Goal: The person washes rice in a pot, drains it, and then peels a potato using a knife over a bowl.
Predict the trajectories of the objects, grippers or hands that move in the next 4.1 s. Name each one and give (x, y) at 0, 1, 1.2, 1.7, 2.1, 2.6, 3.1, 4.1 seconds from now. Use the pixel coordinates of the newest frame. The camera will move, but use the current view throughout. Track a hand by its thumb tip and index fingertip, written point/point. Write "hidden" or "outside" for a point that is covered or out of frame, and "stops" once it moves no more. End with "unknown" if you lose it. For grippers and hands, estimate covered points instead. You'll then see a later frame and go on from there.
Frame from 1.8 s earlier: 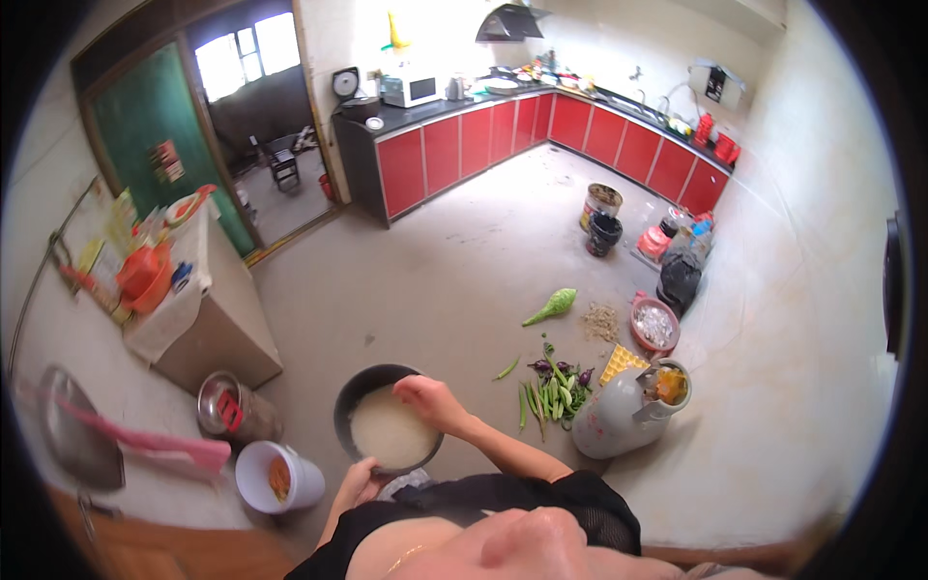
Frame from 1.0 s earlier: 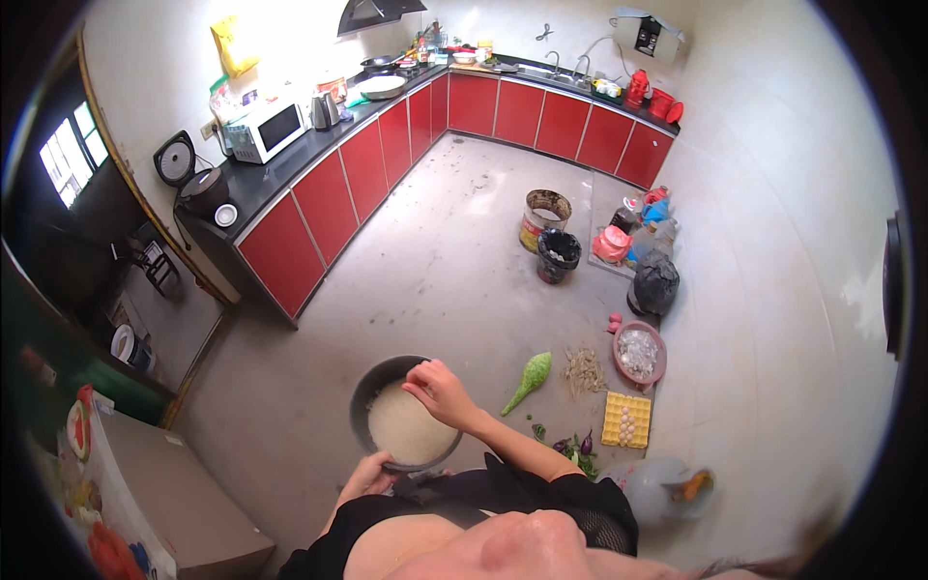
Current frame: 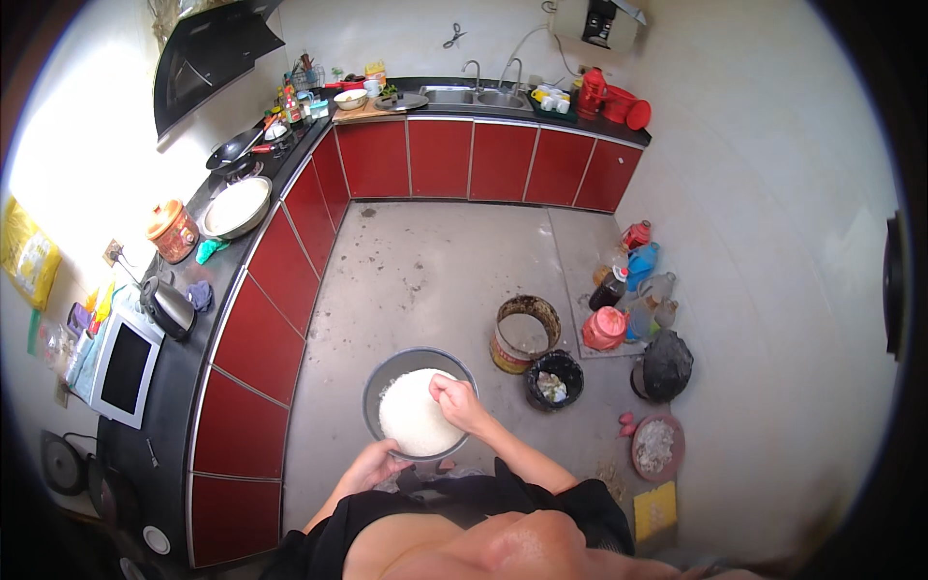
dark pot of rice: (420, 403) (428, 160) (416, 137) (437, 99) (446, 102) (458, 115) (455, 120) (457, 112)
metal faucet handle: hidden (477, 91) (477, 91) (477, 91) (477, 91) (480, 82) (471, 77) (453, 67)
left hand: (398, 446)/(409, 438) (419, 170)/(424, 175) (412, 146)/(416, 149) (432, 103)/(434, 107) (444, 106)/(445, 110) (452, 118)/(452, 123) (444, 121)/(440, 122) (445, 113)/(444, 115)
right hand: (446, 393)/(441, 396) (501, 161)/(499, 156) (478, 112)/(476, 109) (487, 92)/(485, 93) (489, 89)/(487, 90) (483, 94)/(482, 95) (455, 118)/(458, 116) (462, 128)/(459, 126)

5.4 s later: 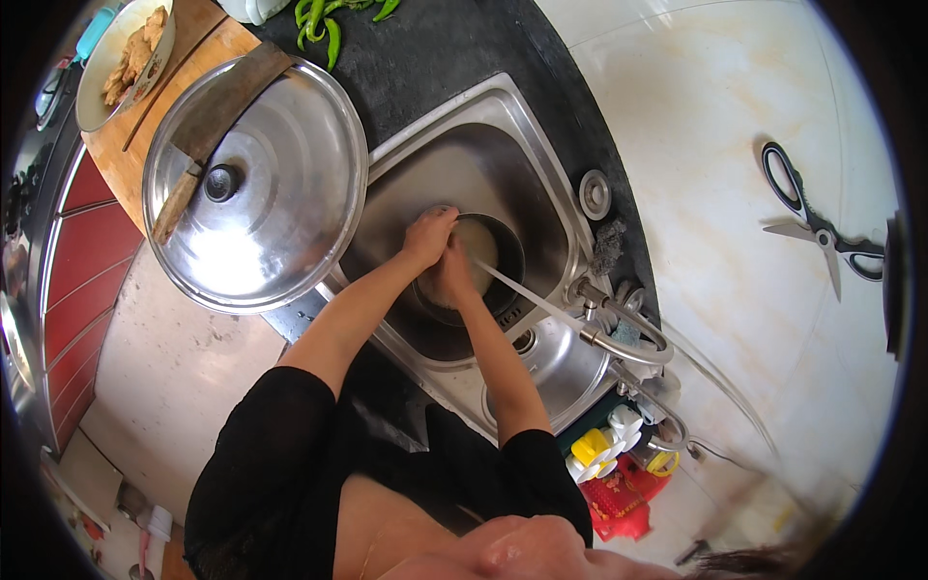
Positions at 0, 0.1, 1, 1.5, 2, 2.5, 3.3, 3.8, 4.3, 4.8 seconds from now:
right hand: (433, 262)/(442, 239) (455, 255)/(465, 233) (466, 274)/(462, 250) (462, 271)/(460, 247) (458, 264)/(459, 242) (428, 264)/(441, 252) (435, 271)/(450, 251) (454, 248)/(459, 230) (428, 266)/(439, 245) (464, 244)/(480, 232)

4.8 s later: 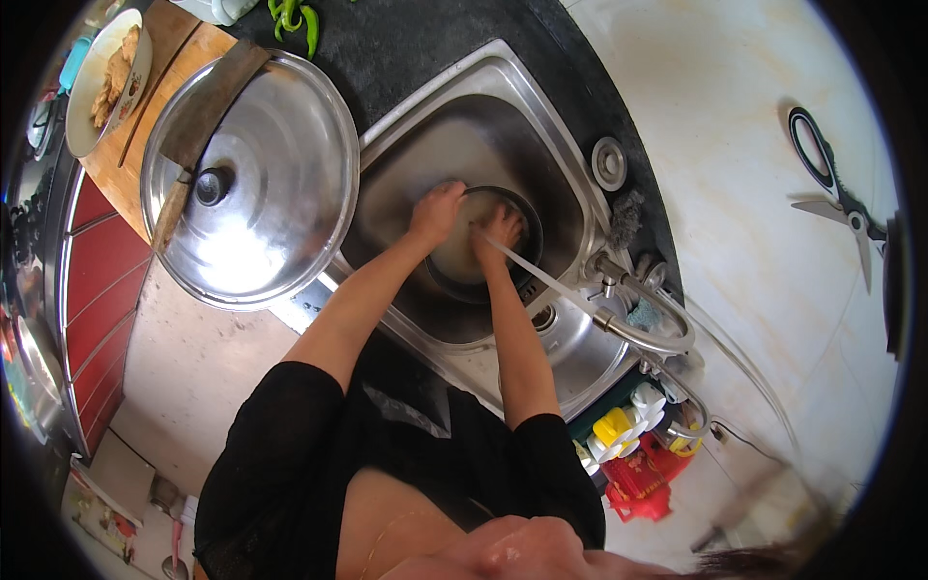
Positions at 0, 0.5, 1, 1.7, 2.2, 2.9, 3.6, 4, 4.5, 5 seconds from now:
left hand: (463, 200)/(459, 195) (464, 198)/(460, 193) (485, 234)/(497, 215) (460, 224)/(465, 225) (475, 239)/(484, 244) (460, 242)/(470, 218) (457, 235)/(473, 204) (465, 236)/(478, 204) (475, 222)/(484, 208) (467, 238)/(472, 217)
right hand: (477, 221)/(494, 208) (455, 259)/(452, 241) (484, 223)/(487, 205) (469, 240)/(462, 231) (483, 227)/(488, 225) (464, 253)/(471, 235) (584, 295)/(603, 289) (614, 295)/(618, 291) (487, 213)/(487, 203) (479, 238)/(488, 226)

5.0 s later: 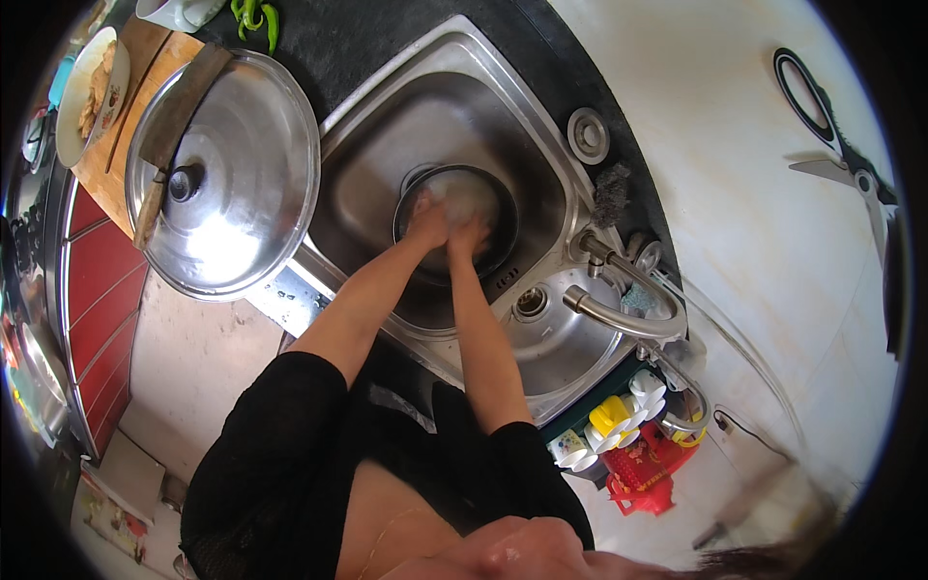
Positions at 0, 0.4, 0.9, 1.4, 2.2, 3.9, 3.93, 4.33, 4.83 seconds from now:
left hand: (450, 221)/(455, 200) (445, 206)/(457, 211) (455, 234)/(457, 221) (434, 222)/(445, 196) (455, 206)/(469, 211) (444, 223)/(430, 203) (446, 220)/(433, 205) (447, 206)/(463, 212) (447, 202)/(454, 186)
right hand: (464, 220)/(473, 209) (447, 227)/(441, 216) (460, 201)/(464, 193) (441, 237)/(461, 216) (453, 195)/(451, 190) (450, 217)/(452, 210) (450, 218)/(450, 211) (445, 218)/(439, 208) (457, 200)/(461, 188)

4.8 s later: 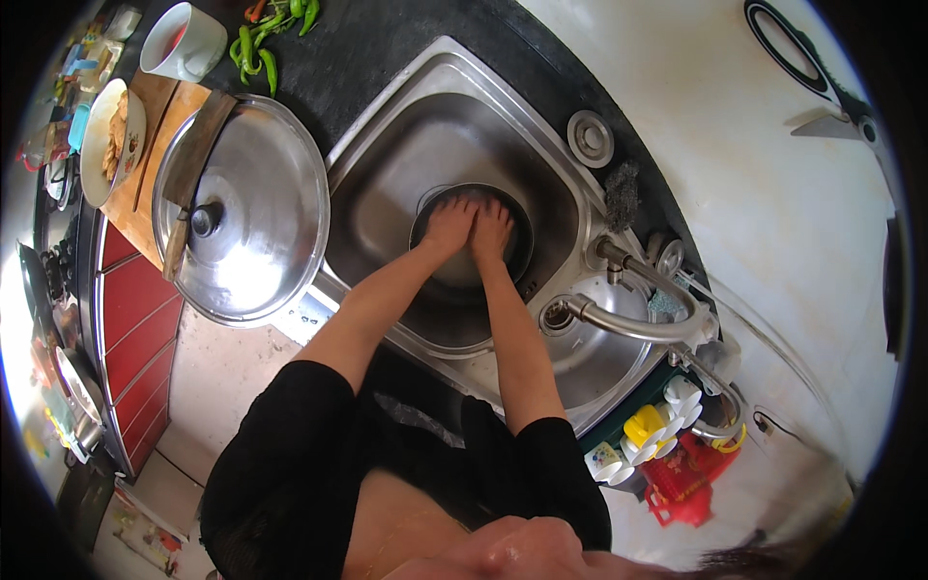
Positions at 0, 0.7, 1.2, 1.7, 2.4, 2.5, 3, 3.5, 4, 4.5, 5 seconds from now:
dark pot of rice: (471, 242) (474, 242) (477, 243) (473, 243) (473, 243) (473, 243) (461, 237) (460, 231) (424, 246) (379, 306) (361, 338)
left hand: (465, 222)/(470, 206) (454, 210)/(456, 207) (460, 206)/(458, 205) (418, 188)/(418, 203) (457, 242)/(469, 221) (451, 248)/(464, 225) (418, 252)/(419, 241) (419, 257)/(429, 253) (378, 284)/(382, 279) (327, 341)/(336, 331) (315, 373)/(323, 363)
right hand: (476, 220)/(478, 207) (457, 218)/(455, 211) (457, 260)/(459, 254) (424, 241)/(436, 232) (480, 262)/(481, 239) (469, 268)/(471, 245) (437, 266)/(432, 242) (471, 229)/(468, 203) (525, 226)/(520, 201) (478, 217)/(457, 196) (442, 213)/(427, 203)

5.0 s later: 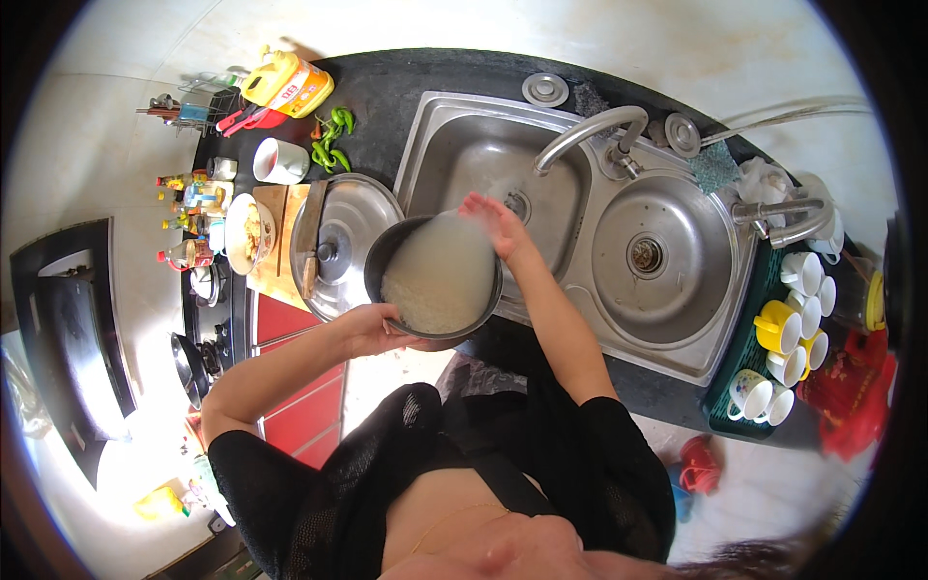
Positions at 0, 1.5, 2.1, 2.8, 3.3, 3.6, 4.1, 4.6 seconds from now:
dark pot of rice: (434, 280) (435, 278) (438, 275) (439, 271) (454, 262) (476, 236) (510, 223) (531, 214)
left hand: (405, 315)/(417, 317) (403, 308)/(413, 311) (405, 299)/(415, 306) (409, 292)/(417, 298) (421, 286)/(430, 290) (443, 284)/(460, 283) (490, 264)/(506, 260) (513, 253)/(504, 237)
right hand: (487, 198)/(473, 197) (487, 208)/(475, 204) (490, 207)/(477, 205) (492, 208)/(478, 204) (506, 205)/(493, 203) (606, 175)/(611, 163) (611, 197)/(611, 198) (555, 202)/(559, 191)

